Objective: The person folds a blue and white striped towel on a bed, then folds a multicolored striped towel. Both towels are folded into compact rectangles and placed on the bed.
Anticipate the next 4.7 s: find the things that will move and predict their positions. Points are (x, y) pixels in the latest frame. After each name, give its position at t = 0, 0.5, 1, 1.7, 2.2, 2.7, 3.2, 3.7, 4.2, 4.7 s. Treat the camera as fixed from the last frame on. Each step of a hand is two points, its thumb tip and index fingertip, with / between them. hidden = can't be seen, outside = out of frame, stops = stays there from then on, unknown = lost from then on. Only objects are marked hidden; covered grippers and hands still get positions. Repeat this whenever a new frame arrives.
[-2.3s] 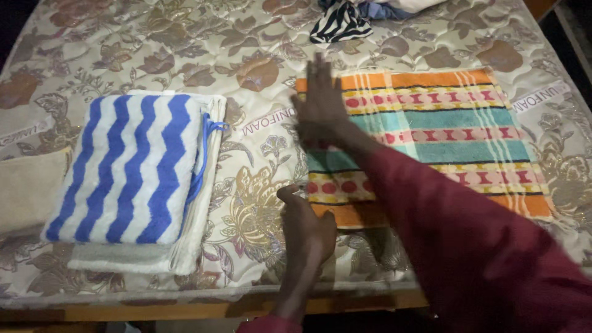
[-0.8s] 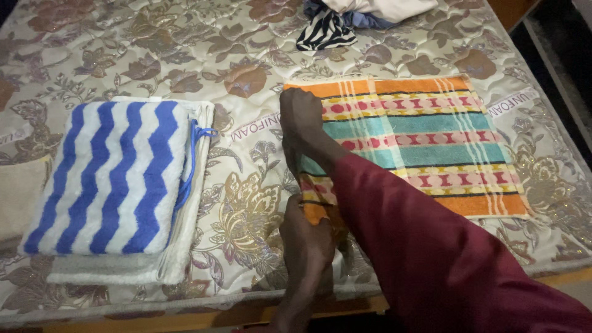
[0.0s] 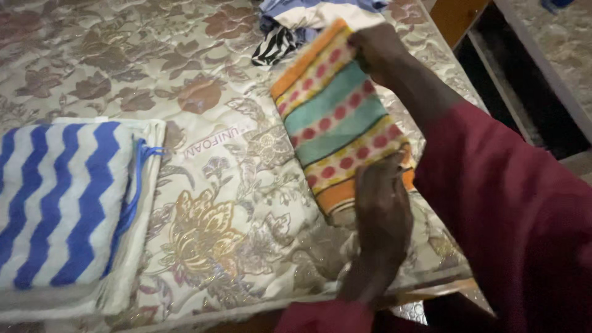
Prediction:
multicolored striped towel: (340, 122) (356, 131) (361, 133) (367, 130) (364, 135) (361, 131) (360, 140) (367, 159) (360, 155) (362, 162)
left hand: (400, 174)/(401, 154) (431, 186)/(438, 162) (370, 208)/(353, 171) (342, 216)/(347, 201) (351, 214)/(340, 196) (337, 198)/(317, 192) (331, 205)/(330, 214) (329, 197)/(311, 182) (299, 88)/(300, 78) (297, 102)/(303, 94)
right hand: (348, 40)/(353, 47) (382, 79)/(380, 81) (424, 140)/(421, 133) (437, 181)/(438, 189) (431, 177)/(431, 176) (418, 173)/(427, 178) (415, 187)/(420, 205) (408, 197)/(424, 204) (402, 180)/(417, 174) (401, 174)/(415, 169)

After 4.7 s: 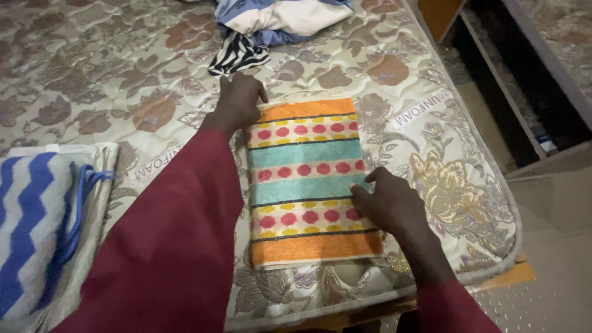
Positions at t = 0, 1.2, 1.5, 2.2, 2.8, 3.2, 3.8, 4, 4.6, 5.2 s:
multicolored striped towel: (311, 178) (302, 174) (300, 174) (301, 173) (292, 170) (292, 170) (303, 174) (298, 172) (296, 122) (296, 172)
left hand: (254, 113)/(261, 104) (247, 109)/(230, 109) (247, 97)/(228, 99) (241, 128)/(208, 108) (277, 138)/(261, 107) (323, 141)/(345, 118) (314, 110)/(321, 107) (279, 100)/(286, 92) (201, 144)/(211, 138) (216, 212)/(235, 172)
right hand: (353, 189)/(373, 180) (361, 200)/(375, 220) (368, 224)/(378, 227) (284, 221)/(297, 173) (291, 192)/(303, 155) (303, 199)/(321, 167) (348, 209)/(353, 207) (370, 185)/(371, 184) (398, 153)/(393, 141) (392, 164)/(386, 156)

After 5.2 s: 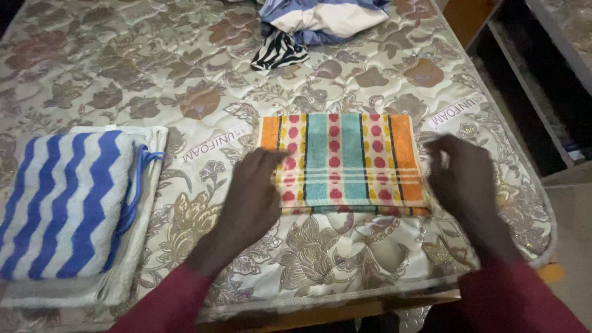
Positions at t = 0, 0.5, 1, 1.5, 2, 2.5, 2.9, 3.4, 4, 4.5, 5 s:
multicolored striped towel: (339, 163) (339, 163) (339, 163) (339, 163) (339, 163) (339, 163) (332, 155) (324, 119) (313, 179) (318, 202) (318, 202)
left hand: (268, 193)/(288, 157) (326, 151)/(304, 121) (266, 140)/(233, 117) (309, 174)/(288, 144) (254, 179)/(218, 160) (313, 141)/(298, 116) (280, 129)/(270, 103) (244, 91)/(240, 80) (232, 228)/(243, 221) (286, 206)/(270, 176) (287, 183)/(271, 154)
right hand: (429, 158)/(423, 151) (349, 154)/(357, 125) (408, 144)/(439, 118) (355, 175)/(373, 143) (417, 165)/(453, 140) (344, 146)/(351, 119) (390, 122)/(397, 107) (411, 83)/(417, 73) (403, 212)/(401, 201) (387, 189)/(386, 169) (343, 168)/(353, 139)

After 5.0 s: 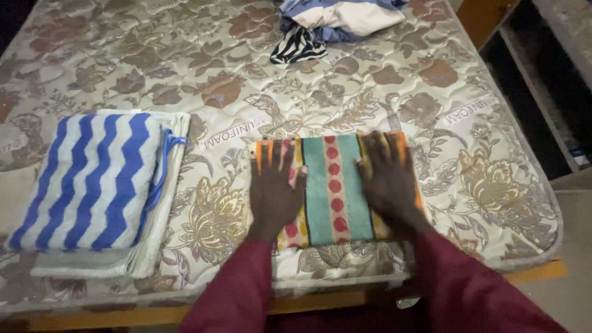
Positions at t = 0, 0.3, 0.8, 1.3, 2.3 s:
multicolored striped towel: (336, 189) (336, 189) (336, 189) (336, 189) (353, 199)
left hand: (303, 172)/(288, 144) (256, 162)/(234, 137) (311, 212)/(298, 173) (281, 221)/(253, 175) (239, 203)/(251, 188)
right hand: (357, 160)/(368, 134) (399, 161)/(420, 135) (359, 195)/(369, 162) (408, 192)/(442, 187) (492, 162)/(460, 160)

